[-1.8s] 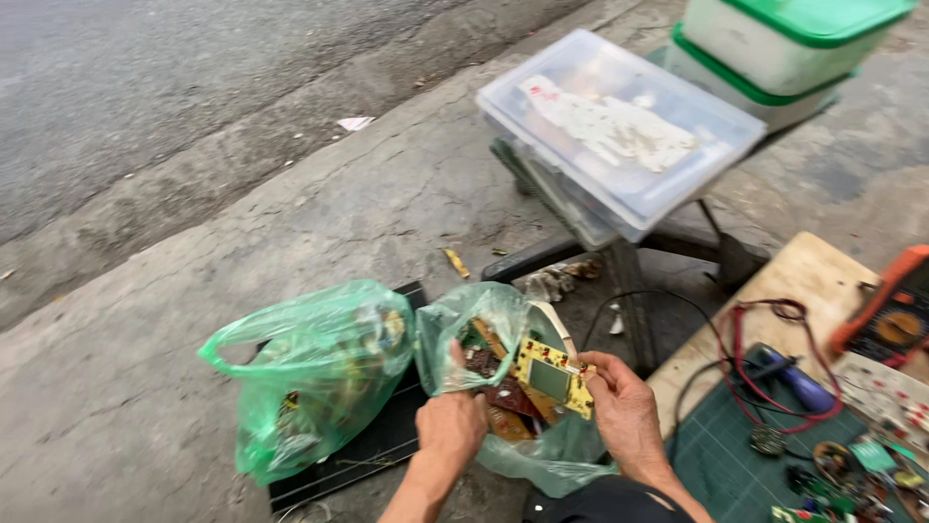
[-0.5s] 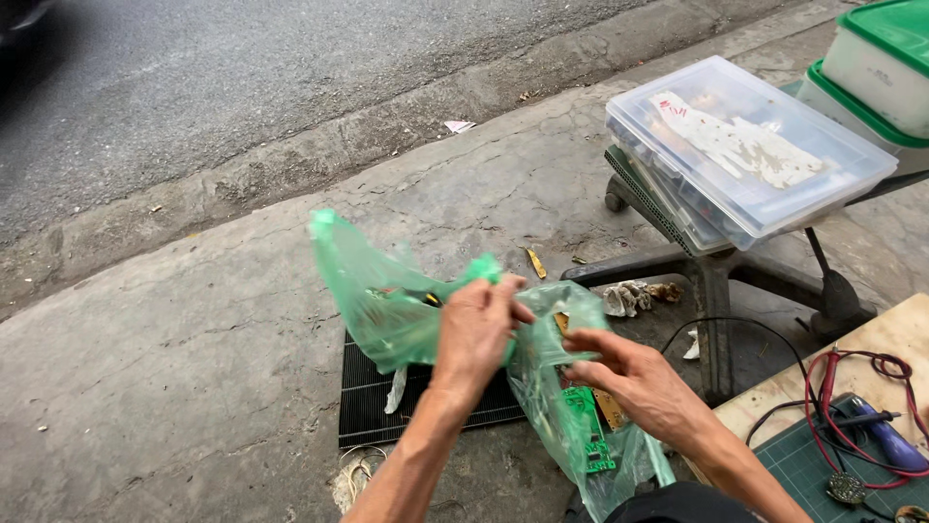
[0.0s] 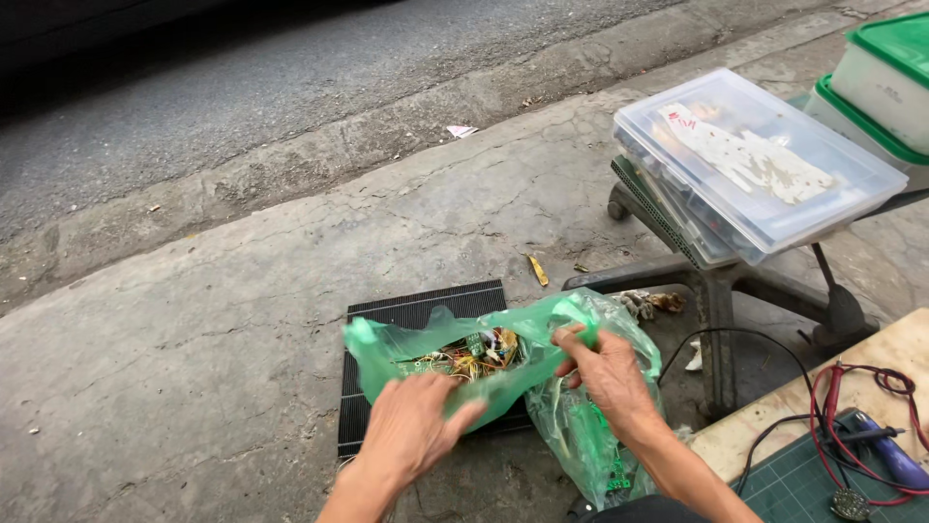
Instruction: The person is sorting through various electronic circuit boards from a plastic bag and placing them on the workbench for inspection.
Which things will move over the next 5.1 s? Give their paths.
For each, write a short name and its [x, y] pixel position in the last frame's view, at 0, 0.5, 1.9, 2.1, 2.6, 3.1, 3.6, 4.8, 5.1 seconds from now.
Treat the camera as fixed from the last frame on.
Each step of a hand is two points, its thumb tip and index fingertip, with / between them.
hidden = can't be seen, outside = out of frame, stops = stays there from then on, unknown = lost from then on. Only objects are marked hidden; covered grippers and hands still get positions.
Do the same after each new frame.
green plastic bag of wires and boards: [464, 360] [488, 414] [485, 390] [489, 400] [506, 413] [505, 419] [512, 419] [495, 441] [480, 439]
tangle of yellow and colored wires: [472, 359] [487, 428] [504, 403] [504, 403] [504, 403] [503, 400] [503, 388] [481, 416] [463, 415]
left hand: [480, 397]/[445, 392] outside/[536, 512] [444, 417]/[423, 350] [464, 414]/[459, 388] [489, 369]/[478, 326] [445, 423]/[449, 431] [531, 461]/[562, 418] [494, 459]/[450, 474] [486, 455]/[519, 422]
right hand: [558, 333]/[555, 346] [553, 314]/[546, 323] [482, 424]/[493, 410] [517, 465]/[546, 479] [584, 453]/[574, 439] [609, 430]/[575, 366] [608, 454]/[595, 431] [596, 518]/[581, 522] outside

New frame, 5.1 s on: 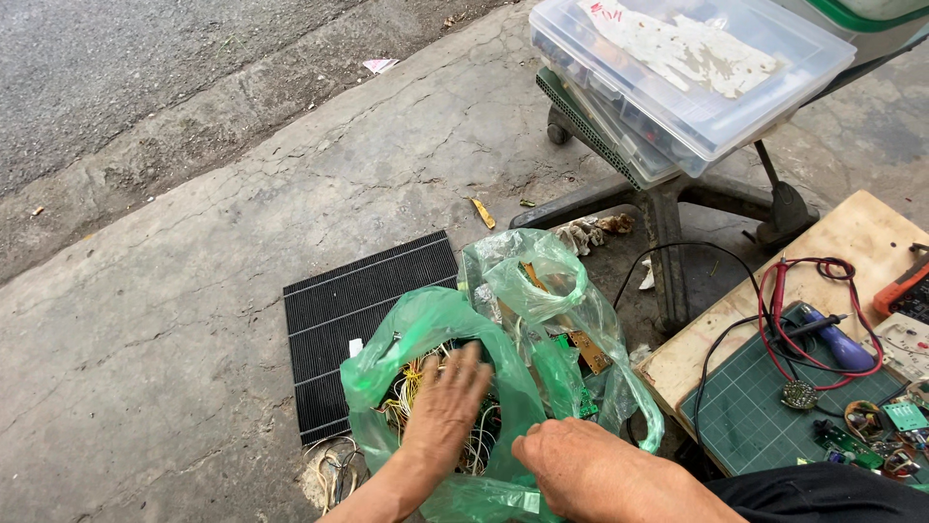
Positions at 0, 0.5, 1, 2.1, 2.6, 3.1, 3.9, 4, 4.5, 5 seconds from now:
green plastic bag of wires and boards: [443, 400] [451, 402] [448, 395] [466, 399] [465, 403] [475, 397] [475, 405] [475, 408] [475, 408] [482, 411]
square green circuit board with blue parts: hidden hidden hidden [488, 379] [498, 389] [510, 375] [510, 401] [512, 405] [525, 410] [510, 405]
tangle of yellow and colored wires: [414, 386] [413, 385] [427, 380] [425, 400] [427, 373] stops
left hand: [451, 413]/[480, 374] [454, 421]/[436, 444] [494, 402]/[487, 402] [506, 421]/[475, 451] [468, 337]/[466, 339] [487, 393]/[490, 384] [508, 407]/[478, 355] [507, 406]/[480, 357] [512, 414]/[483, 367] [509, 397]/[462, 366]
right hand: [564, 469]/[541, 471] [564, 464]/[535, 459] [572, 451]/[549, 446] [586, 415]/[542, 376] [591, 417]/[546, 379] [584, 394]/[552, 338] [564, 398]/[553, 345] [559, 389]/[551, 352] [571, 374]/[557, 369] [589, 368]/[577, 343]

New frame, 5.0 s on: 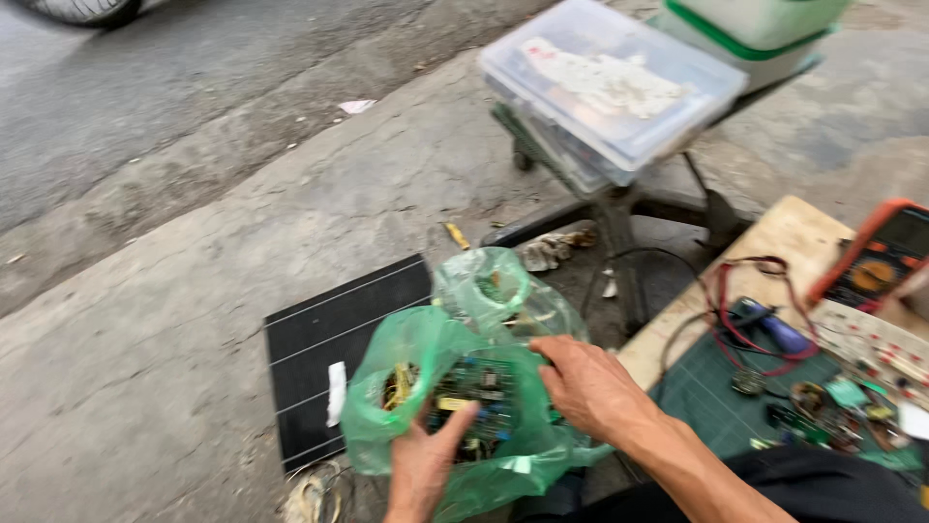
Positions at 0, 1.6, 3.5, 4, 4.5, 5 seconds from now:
green plastic bag of wires and boards: [447, 414] [390, 336] stops
pale green plastic bag of circuit boards: [505, 301] [515, 318] [507, 326] [512, 344] [502, 331] [510, 326]
left hand: [472, 399]/[430, 377] [475, 287]/[441, 273] [499, 349]/[504, 353] [479, 302]/[470, 286] [466, 309]/[466, 291] [465, 310]/[454, 304]
right hand: [542, 364]/[532, 343] [562, 324]/[585, 290] [520, 363]/[522, 361] [558, 325]/[543, 311] [550, 336]/[545, 319] [544, 304]/[532, 250]

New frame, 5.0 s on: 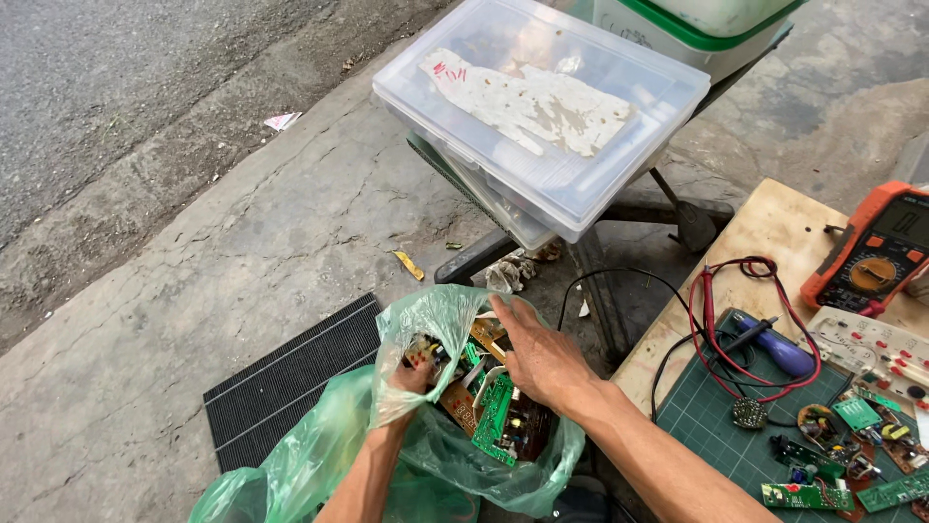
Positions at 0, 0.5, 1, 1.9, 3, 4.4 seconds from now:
beige circuit board with capacitors: [425, 357] [453, 383] [455, 397] [450, 394] [454, 399] hidden
left hand: [431, 357]/[418, 349] [435, 371]/[439, 345] [436, 382]/[448, 367] [414, 375]/[435, 364] [456, 340]/[453, 344] [462, 324]/[454, 349]
right hand: [513, 361]/[492, 294] [504, 351]/[489, 293] [510, 344]/[495, 285] [512, 356]/[500, 299] [516, 356]/[501, 298] [535, 385]/[529, 347]

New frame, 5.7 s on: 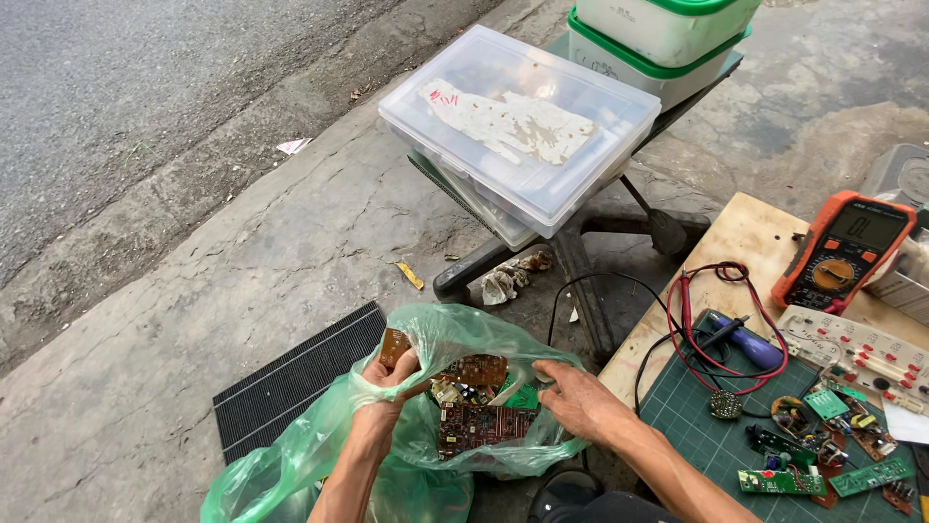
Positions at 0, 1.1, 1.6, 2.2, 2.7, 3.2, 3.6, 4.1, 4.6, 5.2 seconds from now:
pale green plastic bag of circuit boards: [476, 392] [476, 378] [499, 336] stops
long brown circuit board with digit display: [398, 353] [405, 449] [458, 412] [586, 333] [644, 336] [654, 353] [742, 365] [873, 369] outside outside
left hand: [419, 350]/[425, 341] [367, 471]/[356, 447] [407, 366]/[424, 363] [506, 379]/[533, 364] [556, 402]/[554, 385] [621, 381]/[572, 341] [690, 389]/[686, 355] [780, 358]/[804, 347] [917, 319]/[903, 299] [840, 286]/[861, 282]
right hand: [540, 392]/[535, 364] [514, 431]/[499, 389] [542, 397]/[508, 405] [623, 390]/[606, 361] [655, 394]/[645, 374] [656, 413]/[646, 390] [718, 443]/[705, 404] outside outside outside

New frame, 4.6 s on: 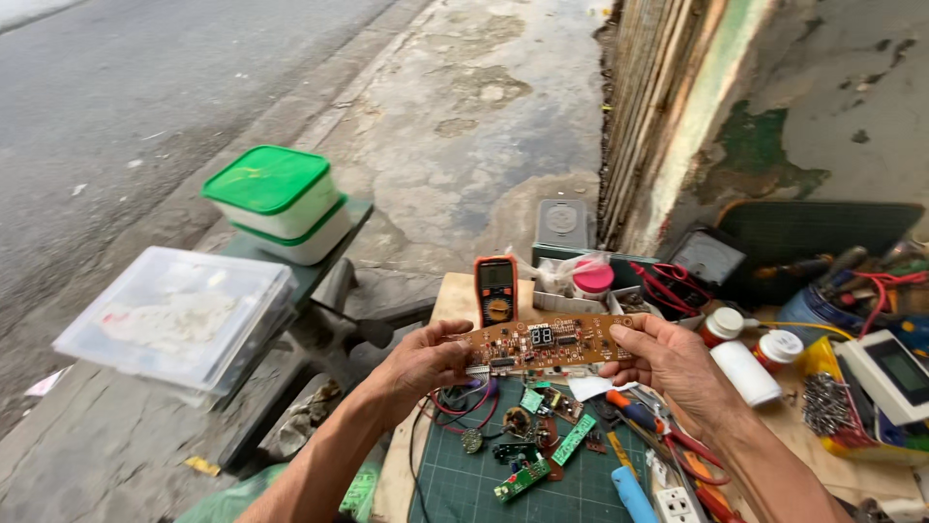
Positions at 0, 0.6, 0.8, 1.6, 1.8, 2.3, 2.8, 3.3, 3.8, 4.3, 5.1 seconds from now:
long brown circuit board with digit display: [549, 343] [536, 342] [524, 343] [524, 355] [523, 356] [524, 357] [526, 359] [524, 359] [529, 360] [513, 316] [511, 342]
left hand: [470, 344]/[475, 331] [454, 335]/[469, 326] [448, 334]/[461, 333] [479, 344]/[471, 358] [479, 345]/[464, 360] [480, 347]/[464, 363] [481, 349]/[466, 365] [481, 350]/[466, 366] [469, 350]/[470, 364] [458, 324]/[462, 316] [464, 335]/[471, 339]
right hand: [612, 332]/[606, 331] [609, 329]/[597, 333] [590, 326]/[579, 331] [585, 335]/[579, 345] [583, 335]/[577, 344] [584, 338]/[576, 345] [584, 338]/[577, 346] [584, 334]/[577, 348] [586, 337]/[580, 345] [595, 327]/[593, 321] [610, 366]/[604, 368]

